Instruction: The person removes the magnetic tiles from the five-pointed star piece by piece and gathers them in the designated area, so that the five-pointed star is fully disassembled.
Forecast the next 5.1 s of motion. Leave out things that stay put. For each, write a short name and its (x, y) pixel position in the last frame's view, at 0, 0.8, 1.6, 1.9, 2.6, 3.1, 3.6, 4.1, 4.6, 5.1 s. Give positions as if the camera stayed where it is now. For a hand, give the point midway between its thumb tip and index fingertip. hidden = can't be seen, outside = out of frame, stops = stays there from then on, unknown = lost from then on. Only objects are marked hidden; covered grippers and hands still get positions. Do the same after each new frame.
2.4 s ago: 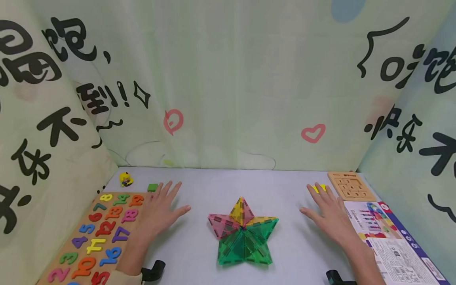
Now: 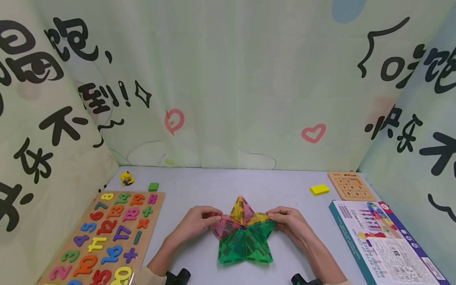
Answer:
yellow triangle tile: (259, 218) (262, 214) (269, 197) (269, 190) (267, 184) stops
right hand: (272, 210) (275, 208) (284, 192) (284, 186) (280, 180) (282, 181) (281, 193) (278, 208) (278, 217) (278, 217)

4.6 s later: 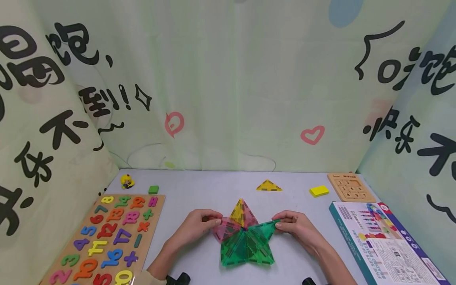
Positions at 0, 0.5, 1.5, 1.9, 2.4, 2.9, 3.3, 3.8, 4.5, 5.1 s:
teal-green triangle tile: (264, 230) (264, 230) (265, 227) (266, 223) (268, 210) (268, 201) stops
right hand: (278, 218) (279, 219) (280, 218) (281, 215) (284, 203) (284, 192) (284, 191) (284, 197) (260, 218) (260, 222)

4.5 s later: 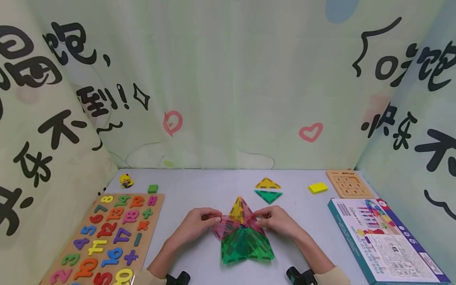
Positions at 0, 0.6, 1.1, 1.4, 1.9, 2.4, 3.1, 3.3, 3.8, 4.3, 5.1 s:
small pink triangle tile: (255, 225) (254, 227) (254, 230) (253, 232) (255, 232) (258, 232) (268, 221) (271, 216) stops
green triangle tile: (261, 240) (261, 240) (261, 240) (261, 240) (261, 240) (261, 240) (261, 240) (261, 240) (261, 240) (261, 240) (254, 249)
right hand: (259, 216) (259, 219) (262, 219) (262, 219) (264, 222) (264, 220) (279, 209) (281, 205) (281, 204) (280, 208) (264, 242)

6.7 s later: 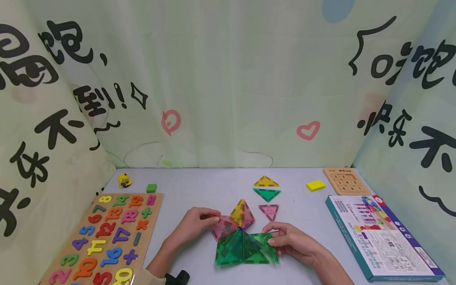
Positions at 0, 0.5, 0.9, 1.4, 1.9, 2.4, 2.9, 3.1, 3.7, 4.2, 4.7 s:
green triangle tile: (266, 243) (290, 218) (300, 199) stops
green triangle tile: (251, 252) (251, 252) (251, 252) (251, 252) (251, 252) (251, 252) (251, 250) (251, 249) (254, 247) (259, 244) (277, 224)
right hand: (270, 233) (293, 208) (307, 193) (310, 190) (297, 198) (260, 233) (257, 245) (258, 244) (262, 240) (268, 239) (284, 218)

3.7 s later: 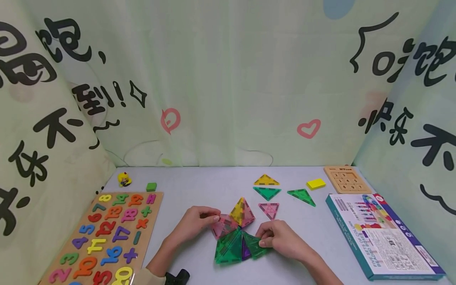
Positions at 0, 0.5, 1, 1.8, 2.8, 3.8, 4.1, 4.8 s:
green triangle tile: (254, 245) (259, 242) (278, 222) (292, 209) (299, 212) stops
purple triangle tile: (246, 251) (246, 251) (246, 251) (246, 251) (246, 251) (256, 249) (265, 248) (290, 234)
right hand: (263, 239) (268, 237) (285, 217) (302, 204) (267, 230) (264, 241) (273, 239) (296, 226)

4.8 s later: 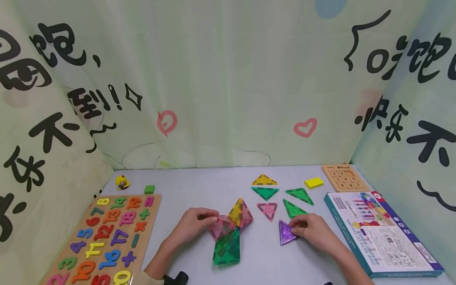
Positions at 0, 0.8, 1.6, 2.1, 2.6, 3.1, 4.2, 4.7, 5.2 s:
long pink triangle tile: (246, 215) (246, 215) (246, 216) (246, 217) (250, 198) (241, 182) (233, 183) stops
right hand: (295, 225) (267, 213) (250, 208) (251, 204) (255, 188) (244, 174) (244, 201) (245, 210) (242, 201)

